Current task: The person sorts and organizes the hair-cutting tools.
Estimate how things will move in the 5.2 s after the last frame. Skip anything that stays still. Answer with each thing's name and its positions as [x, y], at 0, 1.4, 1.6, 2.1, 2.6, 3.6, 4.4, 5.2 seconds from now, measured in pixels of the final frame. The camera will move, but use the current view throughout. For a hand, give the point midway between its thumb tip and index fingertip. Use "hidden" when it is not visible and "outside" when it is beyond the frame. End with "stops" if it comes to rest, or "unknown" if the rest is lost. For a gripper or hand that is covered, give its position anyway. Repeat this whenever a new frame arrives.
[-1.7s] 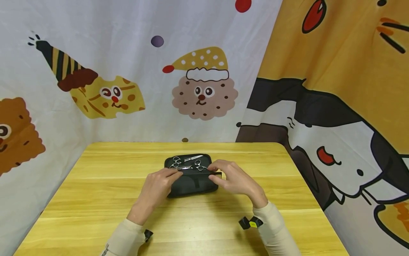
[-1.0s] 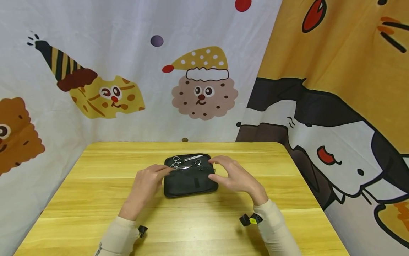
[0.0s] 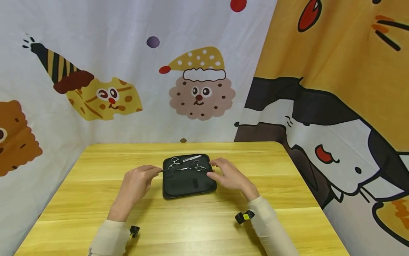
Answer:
black tail comb: [180, 172] [167, 184] [167, 185] [168, 187] [173, 187] [175, 190] [182, 186] [188, 184]
left hand: [159, 172] [148, 189] [148, 190] [151, 192] [156, 193] [159, 197] [166, 188] [177, 187]
right hand: [209, 169] [211, 177] stops

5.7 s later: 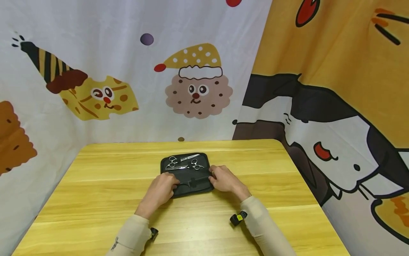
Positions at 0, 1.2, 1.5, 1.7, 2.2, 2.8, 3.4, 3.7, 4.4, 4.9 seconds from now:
left hand: [176, 185] [174, 171] [168, 165] [166, 162] [162, 156] [162, 159] stops

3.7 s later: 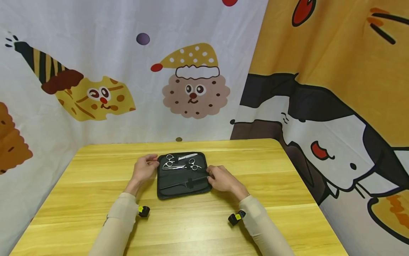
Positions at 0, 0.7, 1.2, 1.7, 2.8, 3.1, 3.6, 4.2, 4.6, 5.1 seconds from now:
black zippered scissors case: [183, 176] [184, 174] [184, 175] [184, 176] [184, 181] [184, 183] stops
left hand: [158, 159] [159, 159] [158, 161] [157, 165] [157, 174] [156, 177] [157, 182] [158, 188] [158, 191] [165, 190]
right hand: [208, 174] [208, 175] [208, 175] [208, 175] [208, 177] [208, 179] [209, 182] stops

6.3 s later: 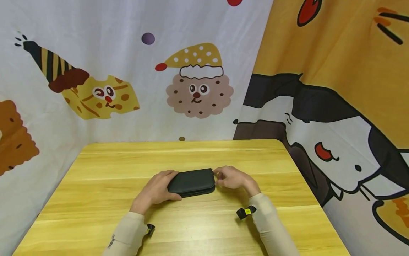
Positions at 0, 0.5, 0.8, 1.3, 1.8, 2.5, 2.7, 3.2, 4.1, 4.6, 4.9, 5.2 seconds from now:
right hand: [214, 180] [212, 170] [209, 168] [208, 170] [209, 170] [211, 171] [211, 171] [212, 171] [216, 177] [219, 182] [219, 187] [220, 190]

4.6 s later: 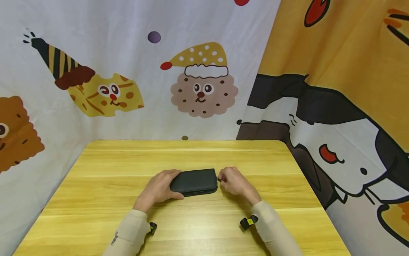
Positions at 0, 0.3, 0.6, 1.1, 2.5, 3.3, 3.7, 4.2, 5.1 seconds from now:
right hand: [222, 182] [222, 187] [223, 190] [217, 196] [196, 201] [195, 201] [193, 199] [200, 184] [206, 182]

